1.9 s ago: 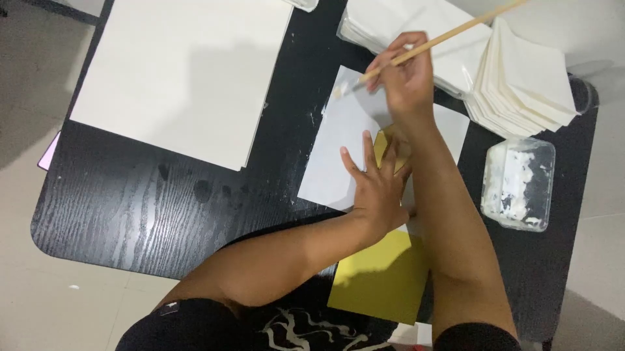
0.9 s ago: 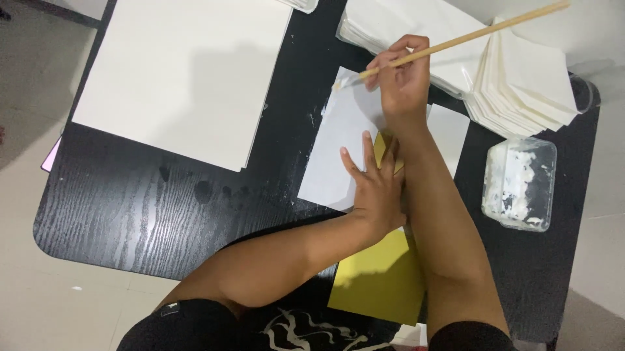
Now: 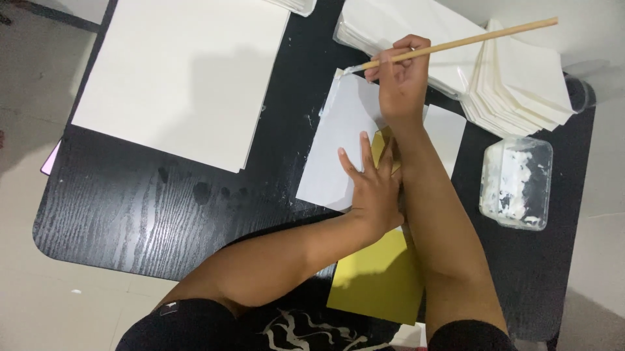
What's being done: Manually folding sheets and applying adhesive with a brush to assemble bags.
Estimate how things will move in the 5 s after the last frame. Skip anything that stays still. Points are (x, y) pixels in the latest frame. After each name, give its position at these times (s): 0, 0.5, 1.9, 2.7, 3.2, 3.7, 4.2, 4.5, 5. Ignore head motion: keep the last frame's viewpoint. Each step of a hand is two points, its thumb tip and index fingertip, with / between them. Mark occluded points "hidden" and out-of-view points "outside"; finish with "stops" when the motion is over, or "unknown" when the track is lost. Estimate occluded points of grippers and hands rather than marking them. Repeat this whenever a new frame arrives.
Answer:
long wooden glue brush: (450, 45) (450, 61) (439, 114) (404, 122) (398, 123) (393, 123) (392, 137) (420, 137) (451, 146)
left hand: (406, 214)/(406, 157) (407, 214)/(406, 162) (394, 210)/(383, 162) (362, 191)/(377, 158) (344, 191)/(353, 167) (304, 177)/(309, 164) (318, 190)/(321, 179) (319, 192)/(324, 184) (362, 169)/(355, 180)
right hand: (386, 52)/(394, 48) (380, 65)/(389, 68) (355, 122)/(363, 126) (338, 149)/(339, 144) (337, 154)/(336, 143) (338, 163)/(332, 160) (330, 168)/(329, 160) (348, 164)/(346, 152) (394, 161)/(391, 157)

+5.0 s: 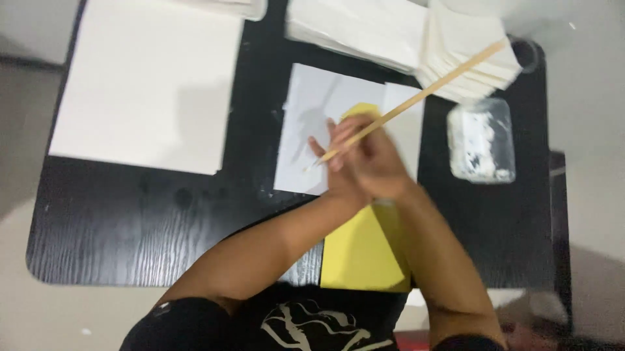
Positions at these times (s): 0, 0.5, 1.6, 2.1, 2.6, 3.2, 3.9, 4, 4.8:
long wooden glue brush: (407, 104) (538, 108) (522, 106) stops
white paper bag sheet: (349, 135) (349, 135) (349, 135) (357, 132) (359, 132) (361, 134) (382, 139) stops
left hand: (336, 146)/(331, 157) (409, 179)/(391, 126) (356, 83)/(348, 62) (337, 74)/(331, 69) (332, 79)/(326, 49) (337, 108)/(314, 70) (361, 186)/(334, 143) (368, 191)/(345, 144) (377, 192)/(384, 158)
right hand: (358, 127)/(356, 125) (499, 122)/(556, 105) (402, 140)/(405, 117) (402, 139)/(405, 116) (401, 139)/(405, 115) (401, 139)/(404, 115) (412, 142)/(415, 111) (414, 146)/(420, 109) (411, 154)/(419, 110)

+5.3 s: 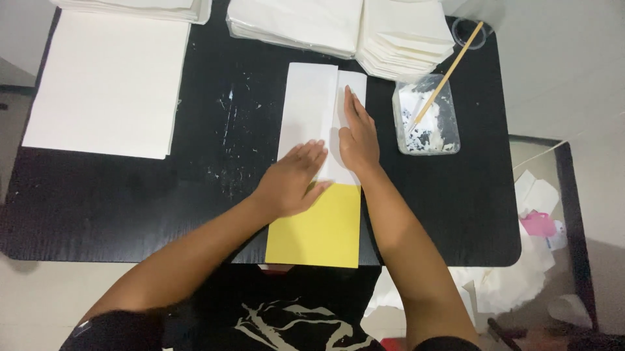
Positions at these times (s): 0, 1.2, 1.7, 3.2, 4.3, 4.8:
left hand: (328, 185)/(327, 153) (332, 164)/(333, 127) (333, 132)/(337, 98) (320, 178)/(329, 141) (300, 98)/(290, 83) (296, 95)/(286, 85)
right hand: (349, 134)/(348, 91) (350, 127)/(354, 91) (352, 132)/(355, 91) (344, 115)/(345, 92) (333, 98)/(347, 88) (336, 100)/(345, 91)

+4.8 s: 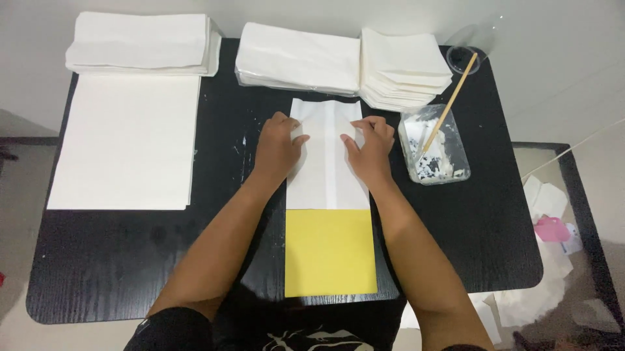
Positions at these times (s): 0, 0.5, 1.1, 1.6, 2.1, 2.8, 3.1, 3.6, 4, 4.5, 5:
left hand: (306, 135)/(296, 126) (303, 137)/(300, 131) (346, 155)/(334, 146) (355, 153)/(338, 151) (337, 161)/(331, 136) (346, 164)/(340, 154) (341, 161)/(341, 155) (336, 183)/(328, 152) (326, 193)/(327, 167) (346, 164)/(346, 118) (344, 173)/(351, 120)
right hand: (344, 137)/(352, 127) (352, 136)/(356, 131) (357, 147)/(354, 148) (362, 144)/(360, 145) (363, 144)/(358, 147) (359, 142)/(352, 137) (357, 142)/(353, 136) (348, 144)/(341, 129) (324, 159)/(333, 129) (317, 168)/(344, 123) (353, 143)/(365, 113)

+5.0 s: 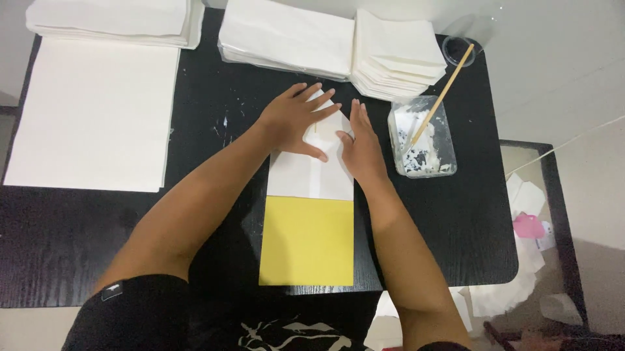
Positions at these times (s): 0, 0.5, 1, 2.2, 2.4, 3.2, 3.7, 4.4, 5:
white paper bag sheet: (311, 146) (312, 145) (311, 146) (310, 145) (311, 146) (311, 166) (312, 166) (308, 168) (306, 161)
yellow cardboard template: (308, 240) (308, 240) (308, 240) (308, 240) (308, 240) (302, 262) (303, 262) (297, 271) (297, 264)
left hand: (330, 162)/(339, 107) (330, 161)/(339, 107) (325, 187)/(325, 145) (299, 151)/(306, 141) (302, 152)/(307, 141) (308, 149)/(310, 140) (308, 147)/(296, 122) (308, 151)/(294, 115) (304, 143)/(291, 124)
right hand: (341, 131)/(355, 101) (332, 132)/(354, 105) (329, 134)/(348, 105) (317, 159)/(311, 158) (313, 154)/(310, 156) (320, 139)/(318, 137) (320, 141)/(342, 126) (314, 140)/(341, 109) (310, 155)/(332, 116)

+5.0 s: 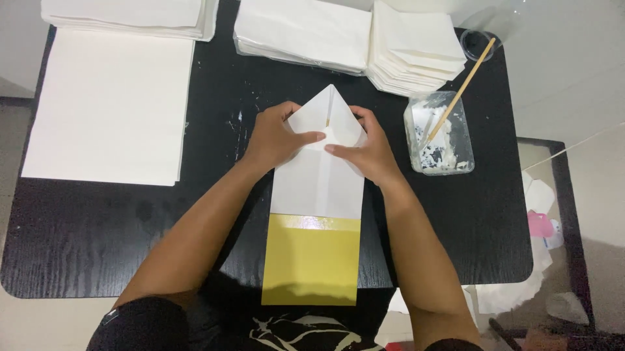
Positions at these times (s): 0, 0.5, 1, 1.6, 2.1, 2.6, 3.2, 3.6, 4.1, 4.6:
white paper bag sheet: (322, 156) (323, 156) (328, 158) (334, 162) (335, 165) (335, 167) (334, 170) (343, 162) (347, 161) (340, 169)
yellow cardboard template: (312, 259) (313, 259) (320, 263) (332, 268) (332, 270) (333, 274) (334, 276) (336, 266) stops
left hand: (322, 138)/(308, 118) (322, 138)/(309, 118) (321, 154)/(314, 124) (329, 155)/(320, 127) (343, 143)/(336, 122) (367, 122)/(363, 113) (354, 119)/(358, 130) (377, 117)/(375, 89) (347, 115)/(351, 106) (364, 121)/(369, 117)
right hand: (327, 151)/(349, 111) (334, 146)/(353, 109) (341, 129)/(359, 107) (343, 131)/(354, 116) (340, 143)/(357, 109) (344, 142)/(362, 107) (341, 144)/(358, 114) (354, 136)/(372, 106) (356, 136)/(375, 102) (349, 141)/(366, 103)

